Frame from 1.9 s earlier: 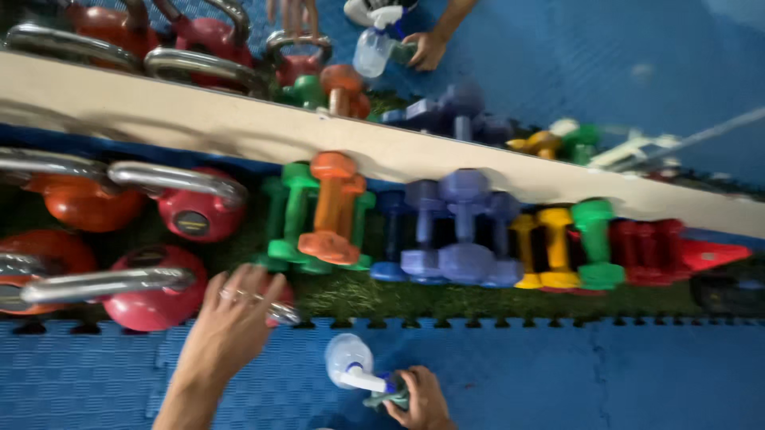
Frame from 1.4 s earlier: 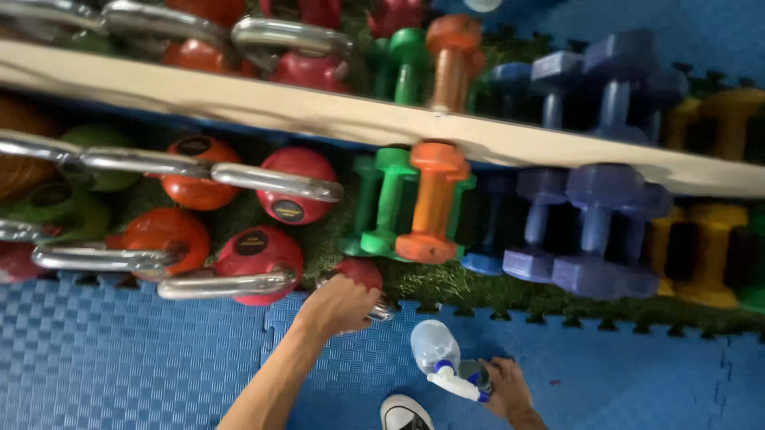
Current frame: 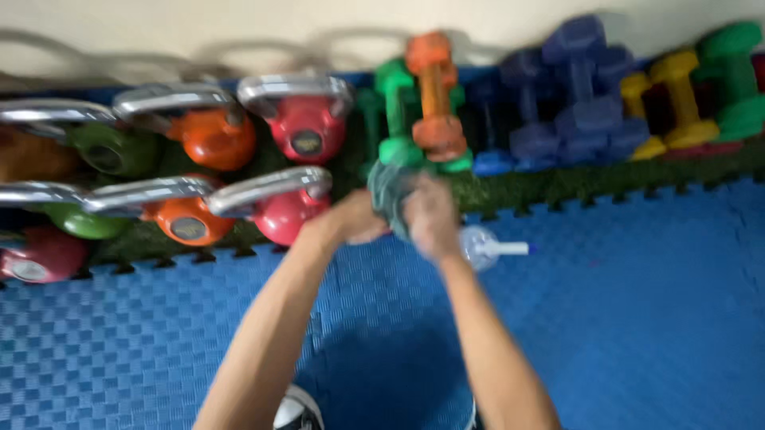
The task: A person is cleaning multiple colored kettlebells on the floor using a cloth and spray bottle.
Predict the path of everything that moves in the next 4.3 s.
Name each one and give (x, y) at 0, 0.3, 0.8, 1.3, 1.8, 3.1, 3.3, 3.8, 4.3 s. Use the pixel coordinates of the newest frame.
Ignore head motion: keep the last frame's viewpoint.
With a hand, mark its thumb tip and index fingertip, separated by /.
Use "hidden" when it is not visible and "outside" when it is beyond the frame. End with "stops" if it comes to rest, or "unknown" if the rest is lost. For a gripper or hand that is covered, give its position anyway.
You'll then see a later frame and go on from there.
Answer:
gray-green cloth: (392, 195) (430, 184) (431, 224) (410, 249) (388, 227) (380, 315) (379, 304) (386, 246) (383, 278)
small pink kettlebell: hidden (374, 200) (393, 236) (390, 260) (395, 266) (384, 287) (374, 275) (357, 270) (356, 261)
left hand: (395, 225)/(397, 220) (420, 224)/(412, 192) (400, 234)/(388, 237) (377, 270)/(375, 289) (400, 305)/(382, 308) (375, 295)/(369, 310) (368, 280)/(356, 292) (367, 236)/(380, 257) (383, 242)/(394, 257)
right hand: (415, 187)/(414, 171) (451, 187)/(447, 184) (467, 238)/(462, 225) (422, 248)/(404, 248) (400, 244)/(389, 241) (385, 273)/(362, 265) (394, 266)/(375, 270) (390, 259)/(385, 254) (372, 301)/(378, 278)

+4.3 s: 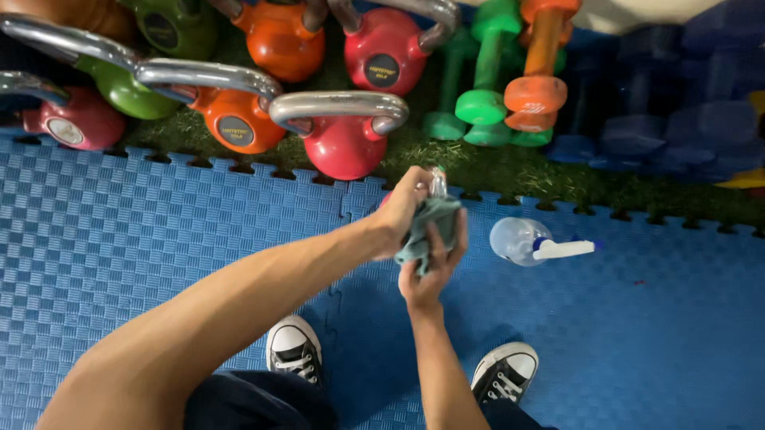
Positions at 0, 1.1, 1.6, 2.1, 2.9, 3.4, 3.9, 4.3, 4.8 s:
gray-green cloth: (428, 232) (445, 267) (461, 256) stops
small pink kettlebell: (409, 205) (402, 226) (400, 216) (417, 153) (425, 157) (430, 158) (422, 153) stops
left hand: (445, 193)/(448, 213) (422, 231)/(404, 232) (382, 139)/(381, 73) (354, 109)/(354, 101) (352, 118)/(345, 108) stops
right hand: (419, 251)/(430, 229) (459, 190)/(434, 223) (401, 198)/(415, 215) (426, 193)/(446, 184) (475, 152)/(476, 128) (430, 159)/(444, 150) (432, 154)/(444, 148) (438, 172)/(444, 159) (434, 161)/(445, 151)

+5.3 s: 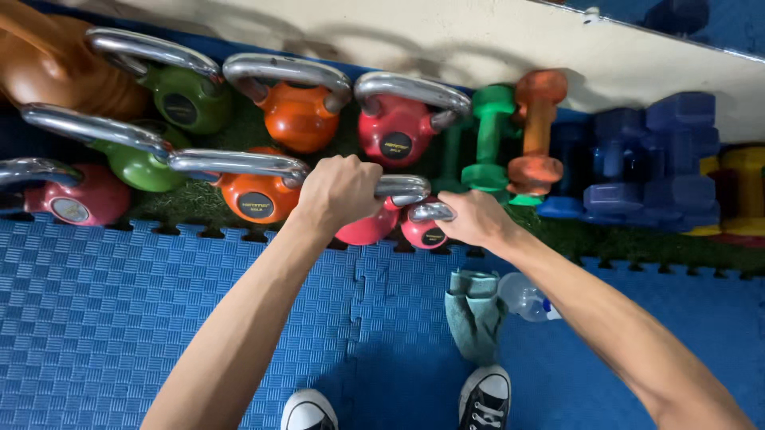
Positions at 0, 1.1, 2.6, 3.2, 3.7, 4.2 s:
gray-green cloth: (475, 314) (475, 314) (475, 314) (475, 314) (468, 308) (479, 356)
medium pink-red kettlebell: (368, 216) (376, 233) (374, 311) (357, 311) (353, 321) (359, 319)
left hand: (380, 205)/(369, 196) (393, 282)/(357, 278) (375, 304)/(370, 328) (371, 374)/(307, 380) (382, 364)/(373, 307) (409, 310)/(371, 287)
right hand: (440, 226)/(448, 218) (458, 239)/(455, 208) (450, 235)/(446, 205) (480, 313)/(490, 292) (474, 354)/(464, 333) (488, 368)/(493, 363)

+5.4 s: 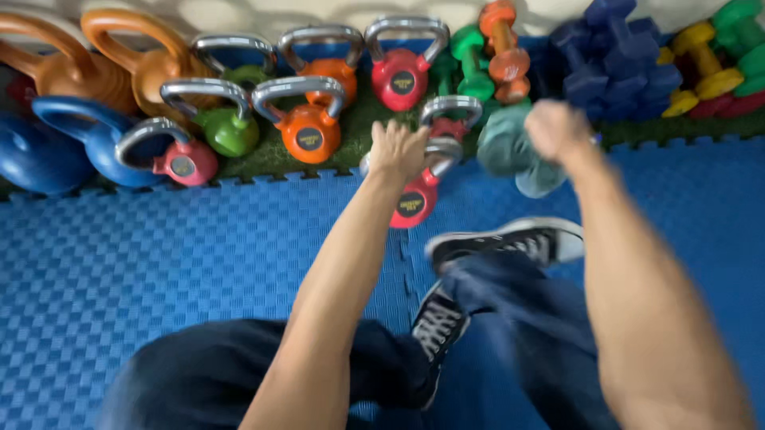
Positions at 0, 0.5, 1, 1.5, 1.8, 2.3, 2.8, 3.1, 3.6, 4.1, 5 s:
gray-green cloth: (510, 143) (518, 173) (419, 158) (408, 168) (436, 173) (409, 178) (418, 164) (380, 191) (373, 217) (401, 195) (402, 208)
medium pink-red kettlebell: (411, 195) (417, 186) (410, 192) (387, 176) (394, 172) (379, 168) (373, 199) (381, 214) (402, 228) (379, 220) (395, 175)
left hand: (443, 166)/(427, 143) (440, 150)/(428, 133) (443, 132)/(425, 115) (415, 112)/(390, 111) (408, 119)/(384, 117) (386, 133)/(360, 127) (327, 198)/(314, 192) (358, 220)/(352, 214) (379, 220)/(376, 221) (334, 240)/(333, 224) (388, 156)/(369, 166)
right hand: (527, 118)/(529, 124) (499, 150)/(496, 150) (432, 160)/(426, 153) (379, 178)/(401, 165) (434, 158)/(435, 157) (392, 180)/(409, 167) (453, 159)/(441, 162) (384, 174)/(383, 172) (367, 210)/(361, 198) (409, 177)/(407, 192) (415, 203)/(440, 195)

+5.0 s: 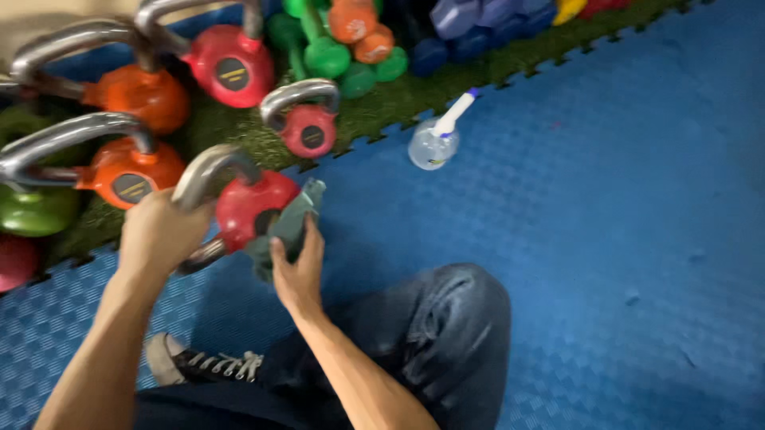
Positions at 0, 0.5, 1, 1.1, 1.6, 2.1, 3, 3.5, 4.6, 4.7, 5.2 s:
clear spray bottle: (434, 141) (434, 141) (434, 141) (434, 141) (434, 141) (434, 141) (363, 288) (327, 311) (421, 187) stops
gray-green cloth: (288, 227) (335, 196) (262, 216) (255, 212) (301, 205) (356, 223) (356, 223) (356, 223) (356, 223) (356, 223) (342, 154)
medium pink-red kettlebell: (249, 211) (259, 211) (274, 209) (271, 204) (263, 210) stops
left hand: (213, 209)/(200, 223) (230, 198)/(213, 178) (199, 252)/(210, 243) (199, 255)/(204, 245) (174, 266)/(165, 243) (222, 271)/(210, 244) (202, 284)/(187, 259) (204, 285)/(194, 267) (241, 273)/(218, 253) (229, 291)/(211, 262) (215, 295)/(195, 277)
right hand: (277, 245)/(310, 219) (357, 196)/(341, 186) (190, 294)/(214, 240) (191, 292)/(213, 240) (290, 183)/(259, 180) (417, 163)/(459, 150) (284, 278)/(286, 262) (265, 306)/(272, 290) (393, 267)/(403, 235) (361, 275)/(370, 224) (378, 184)/(351, 159)

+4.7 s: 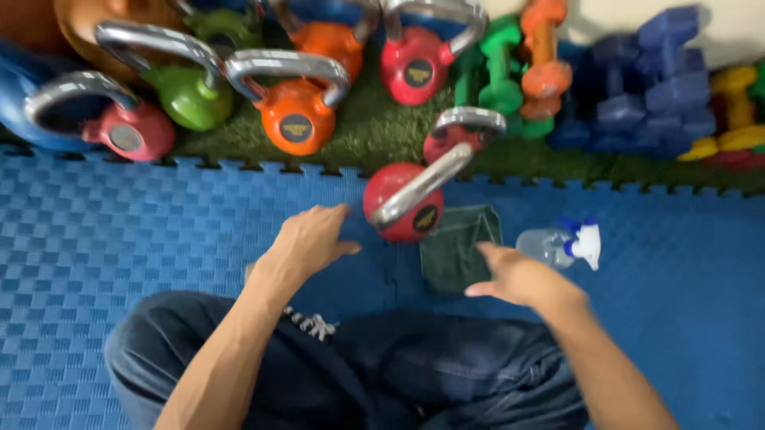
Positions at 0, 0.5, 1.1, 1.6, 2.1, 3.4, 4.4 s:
gray-green cloth: (459, 247) (516, 188) (429, 166) (459, 132) (486, 146) (484, 235) (484, 235)
medium pink-red kettlebell: (405, 199) (405, 199) (402, 196) (410, 196) (413, 198) (411, 198) (414, 214)
left hand: (353, 256)/(348, 223) (339, 253)/(328, 229) (350, 261)/(341, 236) (348, 236)/(347, 230) (343, 233)/(343, 221) (426, 212)/(410, 193) (411, 273)/(434, 280)
right hand: (470, 298)/(486, 256) (538, 228)/(529, 197) (435, 159)/(434, 163) (465, 103)/(466, 112) (504, 146)/(491, 137) (454, 204)/(478, 161) (428, 260)/(425, 249)

